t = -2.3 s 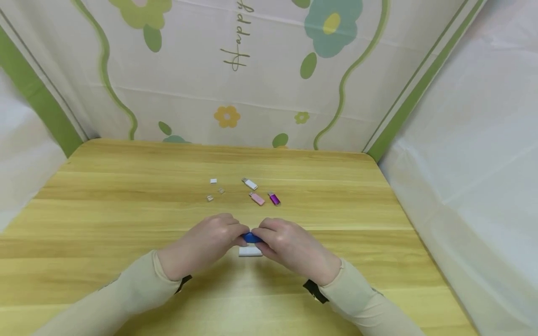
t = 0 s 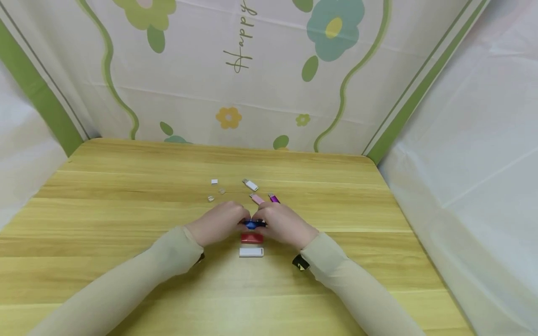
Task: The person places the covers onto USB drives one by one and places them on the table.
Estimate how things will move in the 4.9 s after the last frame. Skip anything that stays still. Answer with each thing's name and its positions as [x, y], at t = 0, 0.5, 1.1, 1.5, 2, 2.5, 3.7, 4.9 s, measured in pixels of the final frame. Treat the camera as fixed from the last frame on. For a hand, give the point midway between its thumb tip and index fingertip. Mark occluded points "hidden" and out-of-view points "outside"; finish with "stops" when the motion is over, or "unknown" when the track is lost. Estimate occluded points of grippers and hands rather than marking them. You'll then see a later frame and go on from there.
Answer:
left hand: [249, 231] [249, 231] [249, 231] [248, 231] [246, 231] [228, 214] [210, 203] [207, 208]
right hand: [252, 230] [251, 231] [251, 232] [251, 232] [256, 225] [276, 208] [273, 203] [279, 213]

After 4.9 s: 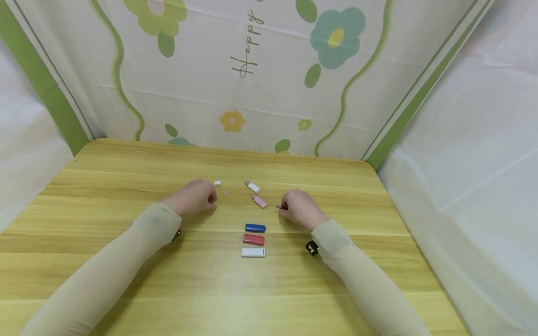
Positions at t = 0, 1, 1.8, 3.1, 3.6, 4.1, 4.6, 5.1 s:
purple USB drive: [281, 207] [262, 210] [256, 213] [254, 211] [254, 210] [260, 211] [261, 213] [258, 216]
clear USB cap: hidden [236, 215] [246, 214] [250, 211] [249, 210] [252, 211] [254, 214] [253, 215]
left hand: [211, 208] [234, 219] [244, 221] [249, 219] stops
right hand: [281, 214] [259, 211] [258, 211] [255, 211] [253, 212] [255, 215] [256, 217] [255, 219]

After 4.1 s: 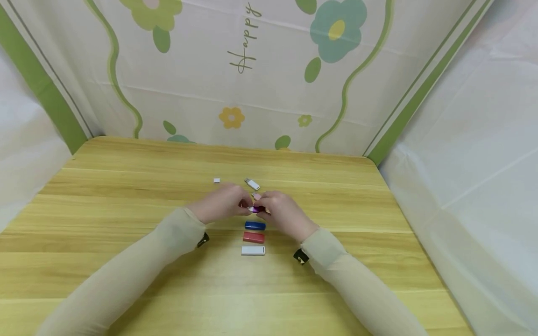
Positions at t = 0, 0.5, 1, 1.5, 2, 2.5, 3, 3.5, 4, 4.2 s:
left hand: [251, 214] [253, 216] [252, 218] [252, 218] [237, 196] [227, 189] [225, 190] [226, 192] stops
right hand: [254, 213] [256, 216] [254, 217] [254, 218] [258, 205] [257, 200] [259, 201] [257, 200] [262, 203] [265, 200]

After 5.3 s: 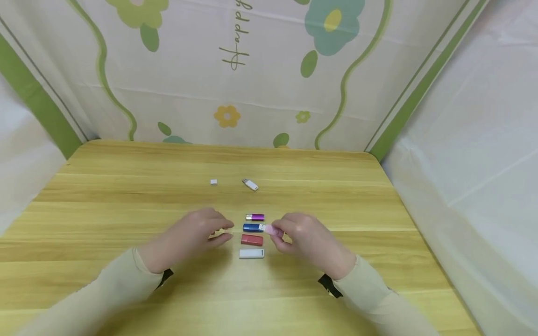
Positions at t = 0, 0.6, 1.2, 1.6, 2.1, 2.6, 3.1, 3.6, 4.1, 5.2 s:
pink USB drive: [271, 230] [257, 248] [249, 253] [243, 253] [234, 250] [229, 246] [223, 223] [223, 223] [224, 224] [228, 226]
clear USB cap: hidden [241, 248] [239, 252] [235, 253] [227, 251] [224, 247] [218, 223] stops
left hand: [231, 236] [237, 253] [239, 257] [235, 259] [229, 257] [222, 252] [217, 229] [218, 228] [218, 229] [209, 192]
right hand: [272, 237] [258, 251] [250, 256] [245, 257] [236, 254] [230, 249] [225, 228] [225, 228] [225, 227] [232, 200]

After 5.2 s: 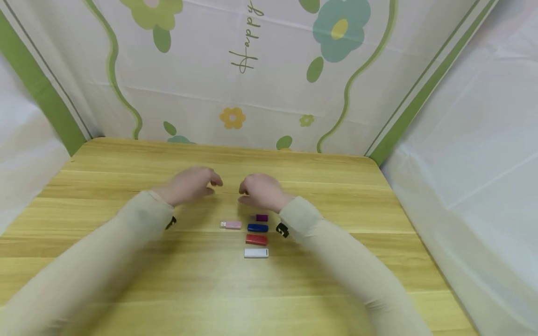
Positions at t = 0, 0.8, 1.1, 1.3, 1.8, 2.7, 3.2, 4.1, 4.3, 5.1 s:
small white USB drive: hidden [253, 183] [252, 186] [253, 187] [267, 189] [274, 222] [264, 237] [250, 248] [250, 248] [244, 247]
white USB cap: hidden [219, 183] [218, 184] [218, 184] [222, 188] [223, 223] [230, 239] [234, 249] stops
left hand: [216, 192] [218, 185] [216, 187] [215, 187] [219, 193] [218, 230] [224, 245] [229, 254] stops
right hand: [239, 200] [254, 190] [253, 189] [254, 190] [266, 194] [273, 227] [264, 242] [251, 253] [249, 253] [243, 253]

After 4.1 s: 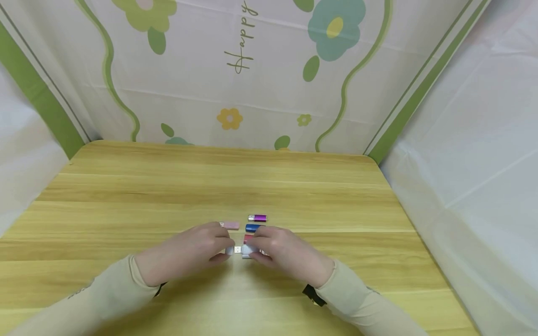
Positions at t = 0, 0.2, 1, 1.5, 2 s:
small white USB drive: [246, 249] [246, 250] [239, 249] [233, 249] [231, 245]
right hand: [247, 254] [246, 254] [240, 254] [235, 254] [233, 251]

